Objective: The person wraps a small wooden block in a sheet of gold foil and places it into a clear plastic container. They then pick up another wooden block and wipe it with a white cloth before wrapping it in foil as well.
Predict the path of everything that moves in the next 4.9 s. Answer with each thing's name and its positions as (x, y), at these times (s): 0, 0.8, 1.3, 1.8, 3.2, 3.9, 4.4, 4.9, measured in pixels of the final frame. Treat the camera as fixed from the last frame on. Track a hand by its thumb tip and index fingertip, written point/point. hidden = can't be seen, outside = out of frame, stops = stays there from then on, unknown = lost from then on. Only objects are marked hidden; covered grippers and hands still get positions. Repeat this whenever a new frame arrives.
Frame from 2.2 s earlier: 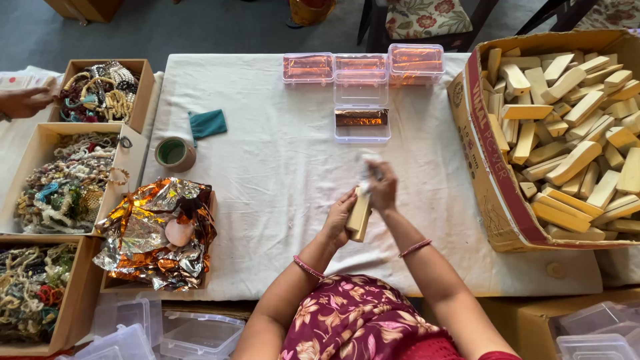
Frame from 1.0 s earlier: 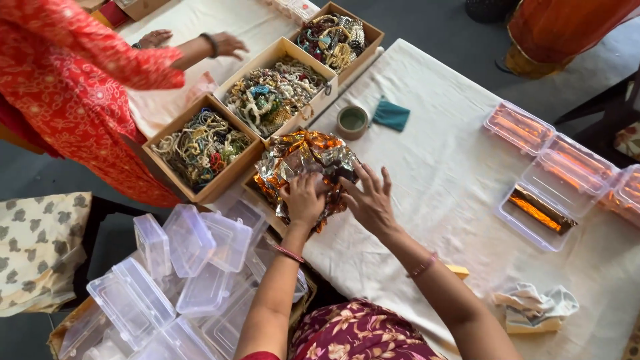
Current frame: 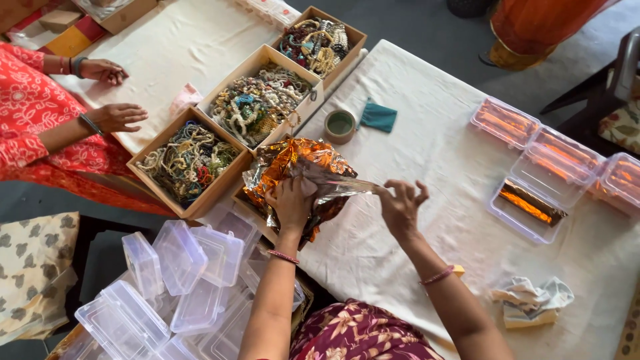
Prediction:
small wooden block bundle: (457, 271) (457, 271) (450, 282) (440, 278) (447, 273) (451, 275) (449, 279) (454, 277)
gold foil sheet: (338, 186) (481, 239) (437, 213) (428, 215) (459, 260) (459, 260) (462, 259) (464, 257)
left hand: (313, 194)/(299, 176) (474, 280)/(480, 261) (447, 243)/(445, 241) (432, 249)/(437, 242) (441, 278)/(441, 250) (436, 284)/(452, 270) (436, 286)/(451, 271) (445, 274)/(450, 270)
right hand: (377, 190)/(375, 192) (482, 289)/(484, 287) (451, 312)/(453, 292) (446, 301)/(452, 266) (452, 288)/(460, 271) (440, 312)/(460, 290) (441, 311)/(452, 298) (458, 287)/(465, 286)

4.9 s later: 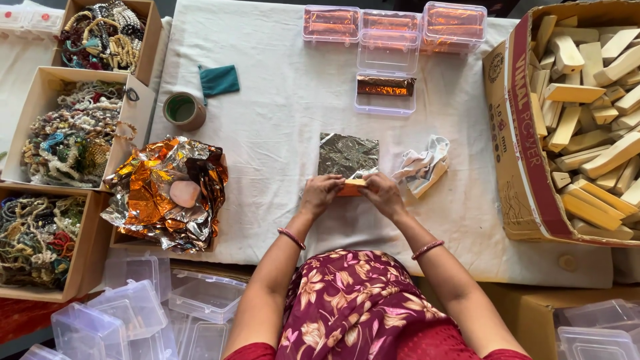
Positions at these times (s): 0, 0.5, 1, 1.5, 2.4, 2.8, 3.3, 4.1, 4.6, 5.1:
small wooden block bundle: (351, 185) (345, 187) (341, 186) (339, 185) (355, 188) (351, 186) (350, 182) (350, 175) (348, 174) (343, 174)
left hand: (343, 188)/(345, 182) (344, 180)/(342, 179) (326, 184)/(325, 174) (331, 195)/(319, 162) (344, 190)/(349, 178) (346, 193)/(349, 179) (345, 190)/(348, 170) (353, 186)/(343, 165) (350, 186)/(348, 155) (348, 186)/(345, 162)
right hand: (358, 191)/(363, 187) (355, 193)/(353, 188) (353, 194)/(353, 185) (354, 195)/(353, 183) (366, 182)/(373, 176) (374, 182)/(372, 176) (361, 189)/(359, 175) (355, 180)/(354, 169) (355, 176)/(355, 170) (355, 170)/(353, 162)

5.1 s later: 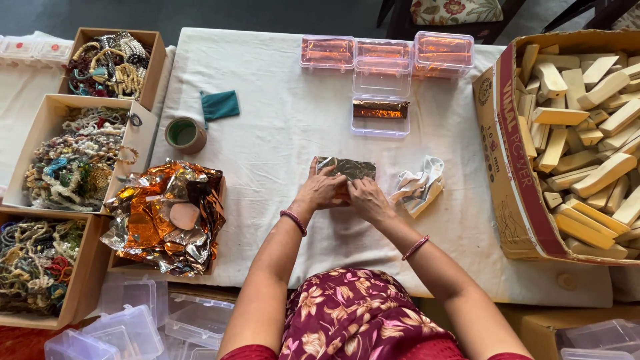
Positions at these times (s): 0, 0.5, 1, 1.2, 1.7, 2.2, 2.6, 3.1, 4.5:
small wooden block bundle: (342, 192) (339, 186) (347, 194) (349, 194) (350, 194) (350, 193) (345, 192) (347, 193) (377, 118)
gold foil sheet: (344, 177) (346, 177) (345, 184) (344, 186) (344, 185) (348, 191) (345, 191) (347, 193) (377, 118)
left hand: (347, 204)/(343, 180) (310, 187)/(318, 173) (347, 206)/(346, 190) (343, 201)/(343, 195) (338, 200)/(344, 191) (340, 200)/(343, 192) (342, 202)/(342, 195) (340, 199)/(348, 180) (369, 117)/(364, 111)
right hand: (353, 188)/(351, 180) (360, 187)/(352, 180) (351, 204)/(355, 191) (352, 189)/(346, 180) (345, 182)/(345, 159) (357, 182)/(354, 181) (359, 193)/(356, 191) (362, 195)/(353, 188) (389, 122)/(391, 113)

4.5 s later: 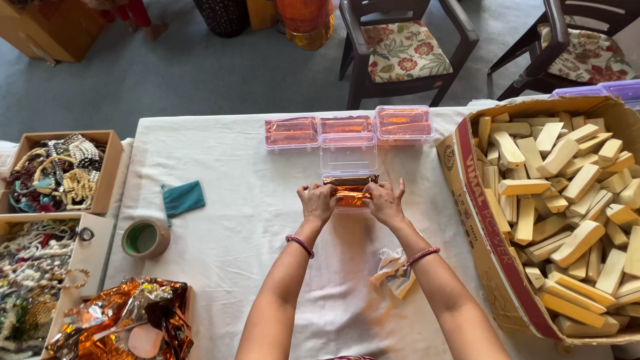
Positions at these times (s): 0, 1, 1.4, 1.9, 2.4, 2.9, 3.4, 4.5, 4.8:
clear plastic container with hinged lid: (350, 193) (356, 191) (284, 189) (234, 147) (246, 133) (232, 134) stops
pale wooden block: hidden hidden hidden hidden hidden hidden hidden (585, 280) (568, 273)
left hand: (341, 197)/(336, 190) (341, 226)/(331, 195) (286, 206)/(282, 198) (242, 159)/(244, 154) (255, 148)/(258, 143) (283, 178)/(284, 164) (281, 270)/(266, 249) (284, 292)/(268, 248) (286, 286)/(273, 254)
right hand: (364, 201)/(365, 191) (368, 217)/(377, 193) (315, 223)/(316, 201) (314, 227)/(312, 215) (315, 224)/(315, 217) (312, 223)/(314, 213) (557, 216)/(557, 216) (565, 295)/(572, 272) (550, 281)/(570, 262)

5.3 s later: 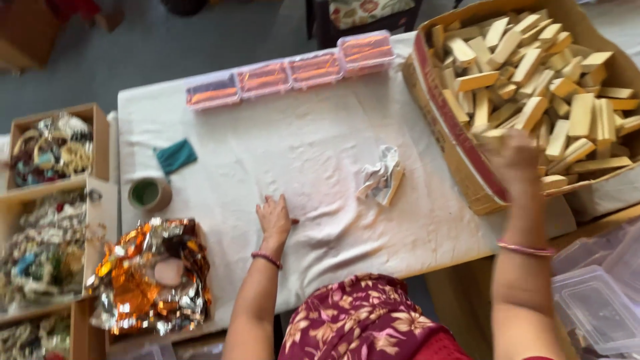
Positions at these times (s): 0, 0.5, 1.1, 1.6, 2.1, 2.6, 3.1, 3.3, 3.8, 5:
white cloth: (380, 175) (380, 175) (348, 192) (319, 204) (308, 219) (320, 195) (306, 223) (322, 196) (305, 221) (320, 198)
pale wooden block: (497, 138) (324, 217) (323, 212) (314, 218) (316, 210) (313, 215) (315, 210) (314, 212) (317, 210) (314, 219)
left hand: (298, 222)/(281, 197) (296, 226)/(280, 201) (326, 206)/(317, 195) (303, 201)/(314, 191) (281, 204)/(317, 198) (283, 204)/(317, 199) (283, 205)/(316, 201) (284, 200)/(318, 198) (284, 204)/(318, 200) (296, 201)/(315, 204)
right hand: (473, 149)/(500, 139) (343, 184)/(352, 165) (346, 194)/(342, 181) (317, 214)/(311, 196) (314, 233)/(303, 219) (315, 216)/(311, 203) (312, 230)/(305, 224) (320, 214)/(316, 206) (315, 228)/(306, 223) (312, 227)/(308, 200)

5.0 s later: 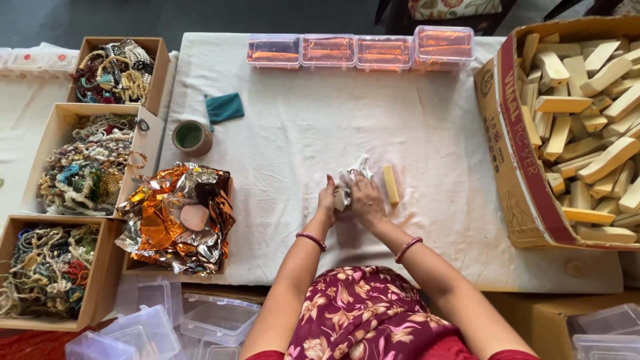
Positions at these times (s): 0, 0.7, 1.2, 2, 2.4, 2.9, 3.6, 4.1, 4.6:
white cloth: (355, 177) (346, 183) (351, 190) (357, 175) (345, 205) (368, 188) (381, 175) (378, 189) (376, 182)
pale wooden block: (341, 198) (339, 199) (343, 197) (349, 194) (324, 185) (356, 190) (347, 201) (329, 203) (329, 203)
pale wooden block: (391, 185) (391, 185) (391, 185) (391, 185) (391, 185) (391, 185) (375, 185) (364, 185) (368, 178)
left hand: (328, 176)/(346, 184) (332, 178)/(346, 186) (333, 175)/(350, 185) (344, 171)/(356, 179) (321, 174)/(318, 165) (356, 189)/(352, 180) (342, 180)/(329, 177) (361, 184)/(354, 174) (365, 178)/(368, 174)
right hand: (340, 204)/(343, 177) (343, 203)/(345, 180) (352, 190)/(345, 184) (363, 174)/(359, 167) (346, 202)/(342, 197) (361, 188)/(349, 190) (382, 179)/(387, 167) (371, 181)/(370, 189) (369, 184)/(366, 175)

